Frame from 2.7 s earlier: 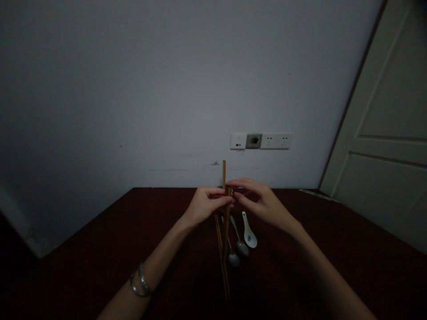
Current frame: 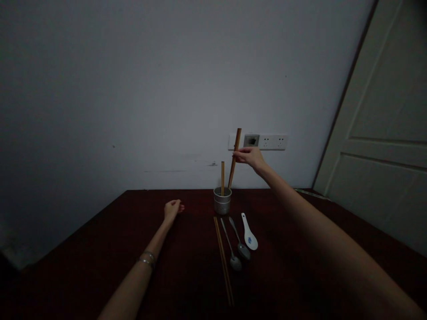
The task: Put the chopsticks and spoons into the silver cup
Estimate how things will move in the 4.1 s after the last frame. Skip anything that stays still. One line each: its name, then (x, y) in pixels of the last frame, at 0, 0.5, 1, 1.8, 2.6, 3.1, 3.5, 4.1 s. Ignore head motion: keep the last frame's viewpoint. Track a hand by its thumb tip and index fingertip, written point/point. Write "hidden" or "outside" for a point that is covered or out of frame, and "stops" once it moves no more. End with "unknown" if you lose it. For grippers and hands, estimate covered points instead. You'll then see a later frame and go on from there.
reddish-brown wooden chopstick pair: (234, 159) (227, 173) (225, 182) stops
left hand: (181, 200)/(182, 202) (180, 202)/(181, 203) (179, 202)/(181, 203) (179, 202)/(181, 203) (179, 203)/(181, 203) (180, 203)/(181, 203) (180, 203)/(182, 203) (197, 207)/(196, 212)
right hand: (232, 154)/(235, 155) (226, 169)/(228, 169) (224, 178)/(226, 179) (224, 181)/(226, 182) (224, 182)/(225, 183) (246, 195)/(246, 196) (257, 204)/(256, 206) (258, 205)/(256, 207)

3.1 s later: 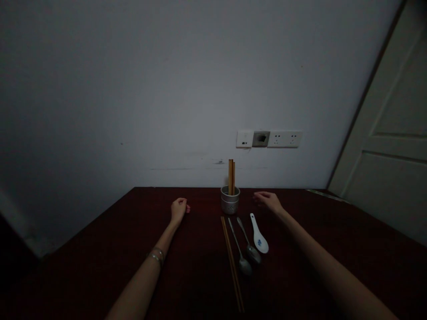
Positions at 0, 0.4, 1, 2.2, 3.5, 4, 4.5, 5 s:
light brown wooden chopstick pair: (232, 260) (232, 260) (232, 260) (231, 260) (236, 245) (240, 245) (249, 243) (245, 235)
left hand: (186, 201)/(188, 201) (187, 201)/(188, 201) (204, 206)/(203, 211) (227, 227)/(223, 228) (240, 208)/(233, 206) (246, 208)/(238, 206) (254, 210)/(251, 212) (250, 207)/(249, 210)
right hand: (255, 194)/(255, 195) (267, 204)/(265, 206) (268, 205)/(265, 207) (268, 208)/(264, 209) (243, 194)/(238, 187) (245, 191)/(241, 184) (250, 190)/(244, 183) (259, 181)/(252, 178)

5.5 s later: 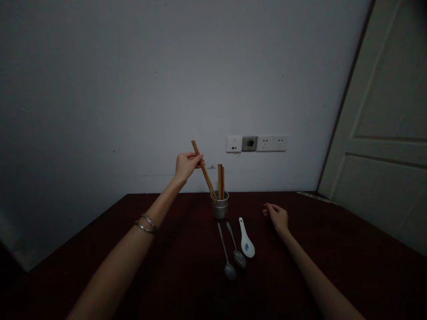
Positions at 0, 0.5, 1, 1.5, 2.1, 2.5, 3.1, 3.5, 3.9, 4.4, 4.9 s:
light brown wooden chopstick pair: (205, 172) (215, 174) (216, 184) (217, 187) stops
left hand: (204, 156)/(203, 158) (216, 158)/(215, 159) (218, 169)/(217, 172) (218, 174)/(218, 177) (219, 177)/(219, 178) (220, 179)/(219, 179) (201, 178)/(200, 180) (189, 200)/(189, 202) (187, 203)/(187, 204) stops
right hand: (267, 202)/(264, 205) (267, 204)/(264, 207) (266, 205)/(263, 208) (266, 205)/(263, 208) (265, 205)/(263, 209) (266, 205)/(263, 209) (265, 206)/(262, 209) (264, 207)/(262, 210) (263, 206)/(261, 209) (235, 209)/(234, 207) (225, 238)/(221, 228)

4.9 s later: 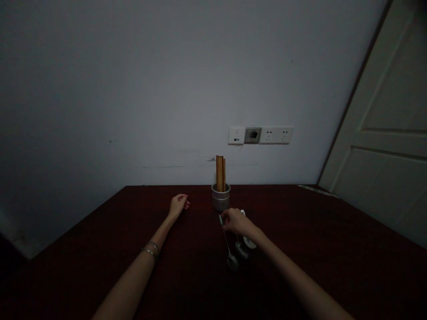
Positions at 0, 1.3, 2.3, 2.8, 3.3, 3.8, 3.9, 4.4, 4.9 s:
slender round-bowled metal spoon: (227, 243) (227, 238) (224, 221) (223, 216) (216, 203) (213, 191) (215, 183) (217, 169) (216, 179)
left hand: (188, 197)/(188, 197) (188, 198)/(188, 198) (213, 184)/(215, 186) (222, 193)/(220, 195) (218, 184)/(215, 188) (214, 171)/(210, 175) (214, 162)/(212, 166) (220, 153)/(217, 157) (218, 166)/(216, 170)
right hand: (226, 230)/(222, 220) (219, 233)/(220, 221) (220, 205)/(220, 202) (219, 204)/(219, 202) (252, 186)/(249, 189) (262, 205)/(261, 203) stops

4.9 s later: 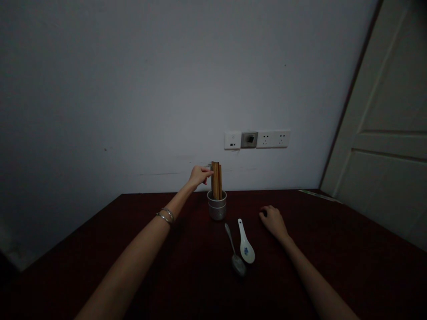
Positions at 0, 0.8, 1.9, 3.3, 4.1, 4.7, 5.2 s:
left hand: (214, 172)/(212, 177) (214, 182)/(211, 186) (203, 186)/(202, 185) (198, 204)/(199, 207) stops
right hand: (262, 213)/(260, 211) (262, 212)/(261, 211) (262, 212)/(260, 211) (233, 239)/(230, 236) (232, 242)/(230, 236) (227, 242)/(227, 227) (225, 235)/(226, 228)

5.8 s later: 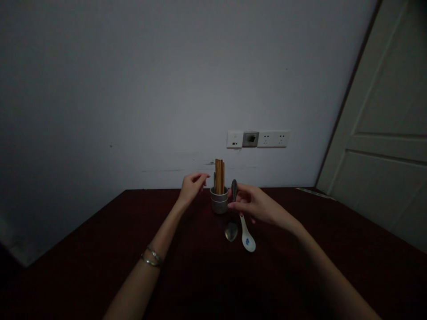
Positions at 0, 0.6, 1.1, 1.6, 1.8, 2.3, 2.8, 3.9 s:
large oval-bowled metal spoon: (233, 212) (230, 213) (227, 207) (222, 205) (219, 198) (219, 176) (217, 183) (216, 190)
left hand: (208, 175)/(209, 179) (231, 188)/(233, 186) (223, 180)/(223, 181) (217, 176)/(217, 177) (217, 171)/(216, 172) (220, 154)/(220, 155) (220, 164)/(219, 165) (219, 178)/(219, 178)
right hand: (228, 207)/(227, 199) (227, 210)/(225, 202) (238, 201)/(234, 196) (265, 208)/(267, 204) stops

